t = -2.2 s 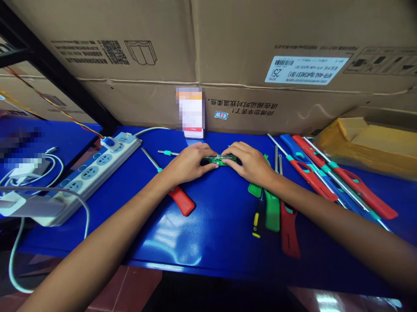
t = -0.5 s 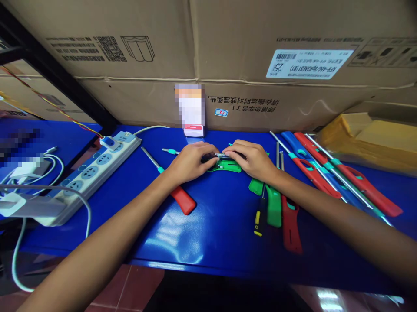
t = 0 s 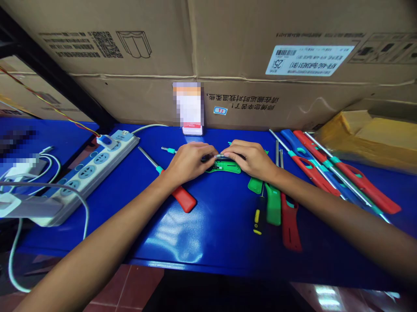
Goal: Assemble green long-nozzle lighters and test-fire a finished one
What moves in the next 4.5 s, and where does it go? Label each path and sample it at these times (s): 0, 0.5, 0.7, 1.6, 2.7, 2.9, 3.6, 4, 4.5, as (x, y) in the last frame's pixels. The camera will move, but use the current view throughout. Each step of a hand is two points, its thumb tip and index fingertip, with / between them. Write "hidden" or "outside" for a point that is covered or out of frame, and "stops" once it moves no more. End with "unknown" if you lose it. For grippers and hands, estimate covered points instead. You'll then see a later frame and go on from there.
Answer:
left hand: (215, 157)/(216, 158) (216, 158)/(218, 158) (219, 158)/(219, 160) (217, 175)/(219, 162) (217, 172)/(218, 166) (218, 168)/(219, 166) stops
right hand: (225, 154)/(220, 157) (225, 156)/(220, 157) (224, 157)/(220, 159) (223, 160)/(221, 162) (222, 167)/(220, 164) (222, 167)/(219, 163) (232, 163)/(225, 163) (233, 165)/(230, 167) (231, 165)/(229, 165)

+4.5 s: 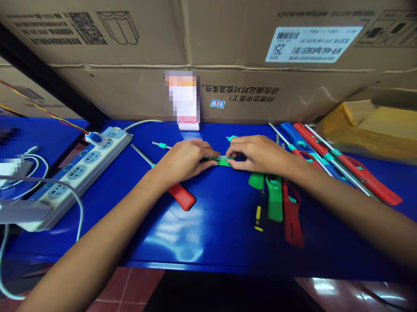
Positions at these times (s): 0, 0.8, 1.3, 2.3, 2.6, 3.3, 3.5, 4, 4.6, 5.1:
open green long-nozzle lighter: (218, 160) (218, 161) (218, 161) (209, 158) (210, 156) (212, 156) (212, 156) (212, 156) (215, 156) (216, 156)
left hand: (215, 163)/(220, 159) (214, 164)/(219, 160) (215, 158)/(219, 159) (177, 154)/(182, 152) (188, 151)/(194, 152) (195, 148)/(196, 152) (196, 148)/(199, 152) (199, 153)/(204, 153) (208, 159)/(212, 161) (207, 156)/(214, 159)

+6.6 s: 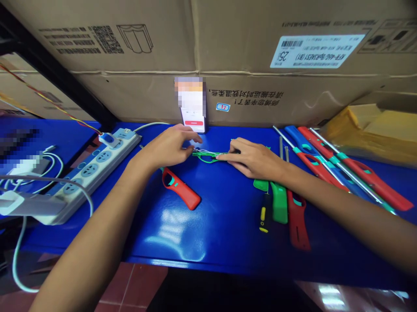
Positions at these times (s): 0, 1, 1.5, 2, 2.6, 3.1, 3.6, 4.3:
small teal trigger piece: hidden (238, 142) (230, 146) (215, 139) (212, 145) (209, 152) (208, 152) (209, 157)
left hand: (191, 146)/(202, 144) (200, 142)/(207, 143) (229, 158)/(226, 148) (216, 142)/(217, 136) (212, 144)/(207, 140) (206, 154)/(211, 151) (207, 153)/(209, 152) (203, 154)/(208, 155)
right hand: (231, 159)/(216, 158) (241, 143)/(237, 140) (233, 147)/(224, 133) (226, 153)/(222, 147) (229, 163)/(222, 155) (230, 162)/(224, 158) stops

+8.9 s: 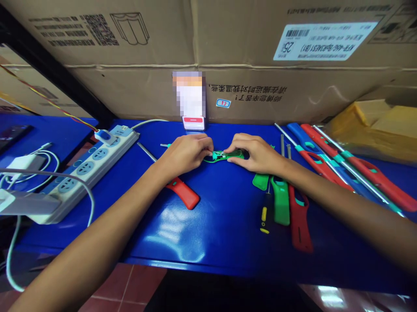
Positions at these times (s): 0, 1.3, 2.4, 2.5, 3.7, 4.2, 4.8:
left hand: (206, 151)/(210, 155) (209, 153)/(211, 154) (212, 153)/(217, 142) (214, 154)/(216, 149) (212, 156)/(214, 154) (215, 155)/(215, 154) (218, 155)/(219, 148)
right hand: (228, 159)/(226, 156) (226, 160)/(215, 148) (232, 152)/(225, 154) stops

